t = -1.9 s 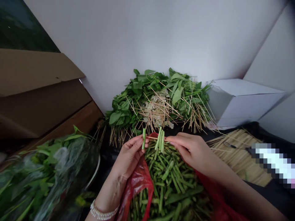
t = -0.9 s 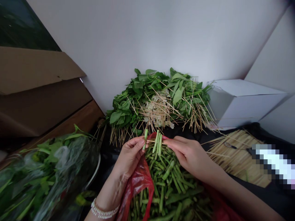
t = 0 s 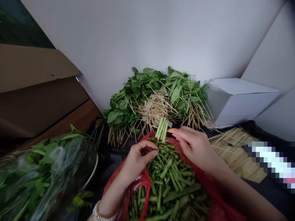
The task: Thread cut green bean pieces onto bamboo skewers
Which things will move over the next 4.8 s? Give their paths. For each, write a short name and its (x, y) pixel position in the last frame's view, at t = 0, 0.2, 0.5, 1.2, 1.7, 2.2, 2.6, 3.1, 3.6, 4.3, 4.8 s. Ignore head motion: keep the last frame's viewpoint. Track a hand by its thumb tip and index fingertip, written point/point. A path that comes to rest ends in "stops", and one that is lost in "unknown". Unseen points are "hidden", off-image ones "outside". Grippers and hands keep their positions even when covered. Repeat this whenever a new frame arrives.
bamboo skewer with green beans: (165, 130) (165, 129) (164, 131) (160, 140) (160, 141) (159, 142) (167, 129) (165, 130) stops
cut green bean piece: (159, 128) (159, 126) (158, 128) (153, 138) (153, 139) (152, 141) (162, 126) (160, 128) stops
cut green bean piece: hidden hidden (161, 160) (143, 137) (144, 137) (146, 140) (159, 126) (157, 127) stops
left hand: (159, 152)/(159, 149) (149, 164)/(161, 165) (159, 161)/(163, 161) (144, 139)/(144, 135) (146, 140)/(145, 136) (148, 142)/(147, 140) (161, 151)/(160, 148) (160, 162)/(170, 162) (174, 172)/(179, 169) (173, 169)/(176, 170) (149, 140)/(149, 136)
right hand: (178, 136)/(167, 133) (178, 135)/(168, 131) (176, 136)/(166, 133) (172, 143)/(162, 143) (173, 144)/(162, 142) (171, 146)/(159, 143) (180, 134)/(170, 131) (179, 135)/(169, 131) stops

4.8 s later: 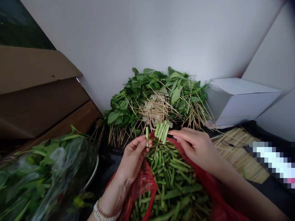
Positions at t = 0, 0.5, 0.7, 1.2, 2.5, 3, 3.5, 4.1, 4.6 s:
bamboo skewer with green beans: (165, 133) (161, 139) (161, 139) (158, 142) (166, 129) (161, 140) (160, 141) (160, 141) (159, 139)
cut green bean piece: (160, 130) (155, 137) (156, 137) (154, 140) hidden hidden hidden hidden hidden
cut green bean piece: (157, 130) (153, 137) (153, 137) (151, 140) hidden hidden hidden hidden hidden
cut green bean piece: (147, 136) (145, 136) (145, 135) (149, 137) (156, 125) (152, 137) stops
cut green bean piece: hidden hidden hidden hidden (148, 146) (148, 136) stops
left hand: (148, 141)/(149, 137) (146, 139)/(147, 136) (147, 139)/(148, 136) (149, 141)/(150, 139) (155, 147)/(155, 149) (148, 141)/(147, 136) (146, 140)/(146, 137) (147, 141)/(145, 137) (145, 140)/(146, 135)
right hand: (178, 137)/(168, 135) (173, 142)/(164, 143) (173, 143)/(164, 144) (171, 145)/(161, 145) (181, 135)/(170, 132) (175, 142)/(165, 143) (174, 143)/(165, 146) (173, 144)/(165, 147) (172, 142)/(163, 143)

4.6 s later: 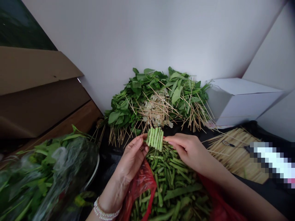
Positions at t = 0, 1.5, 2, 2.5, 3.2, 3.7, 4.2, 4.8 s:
bamboo skewer with green beans: (159, 139) (159, 142) (156, 142) (155, 141) (151, 141) (148, 138) (211, 73) (204, 91)
cut green bean piece: hidden (146, 140) (146, 137) (144, 137) (141, 140) (134, 137) hidden hidden
left hand: (145, 139)/(146, 135) (148, 143)/(145, 136) (147, 140)/(147, 139) (148, 140)/(149, 142) (155, 145)/(153, 140) (146, 140)/(142, 134) (151, 144)/(149, 135) (151, 143)/(152, 138)
right hand: (172, 142)/(163, 143) (172, 144)/(165, 147) (171, 144)/(161, 144) (169, 146)/(159, 145) (165, 146)/(156, 145) (192, 143)/(186, 148) (214, 95)/(212, 96) (207, 107)/(210, 105)

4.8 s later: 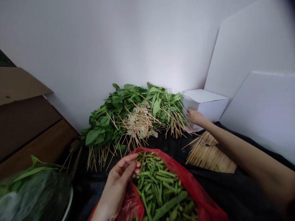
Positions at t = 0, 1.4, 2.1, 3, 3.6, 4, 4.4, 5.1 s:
bamboo skewer with green beans: hidden hidden hidden (187, 167) (164, 168) (163, 170) (161, 172) (161, 172)
cut green bean piece: hidden hidden hidden hidden (132, 174) (133, 175) (135, 173) (133, 167)
right hand: (184, 115)/(186, 112) (192, 152)/(186, 153) (192, 151)/(186, 153) (155, 171)/(144, 163) (156, 174)/(145, 168) (150, 177)/(143, 169) (150, 176)/(143, 169) (152, 175)/(145, 169)

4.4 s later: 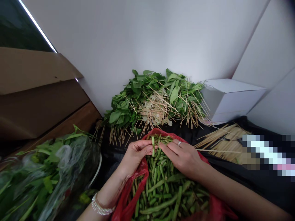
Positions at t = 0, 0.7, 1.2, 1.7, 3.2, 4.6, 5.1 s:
bamboo skewer with green beans: (177, 149) (177, 149) (176, 149) (177, 146) (170, 132) (166, 135) (165, 137)
cut green bean piece: (153, 145) (152, 141) (154, 141) (158, 145) (163, 131) (161, 134) (161, 137)
cut green bean piece: hidden hidden hidden hidden (154, 131) (159, 135) (158, 137)
left hand: (155, 147)/(155, 142) (153, 145)/(152, 142) (156, 147)/(155, 145) (157, 149)/(155, 149) (155, 132)/(155, 129) (145, 140)/(146, 132) unknown
right hand: (166, 150)/(160, 144) (169, 150)/(162, 144) (167, 151)/(161, 146) (168, 147)/(162, 144) (175, 135)/(168, 131) (175, 138)/(166, 134) (175, 140)/(166, 136)

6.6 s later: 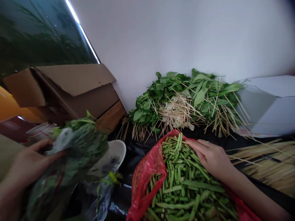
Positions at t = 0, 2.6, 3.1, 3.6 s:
bamboo skewer with green beans: (185, 142) (209, 131) hidden hidden
cut green bean piece: (181, 141) (205, 129) hidden hidden
cut green bean piece: (178, 141) (202, 128) hidden hidden
white enamel plate with red flower: (106, 160) hidden (129, 138) (209, 128)
right hand: (197, 148)/(186, 141) (217, 138)/(208, 133) (205, 127)/(198, 125) (233, 132)/(226, 133)

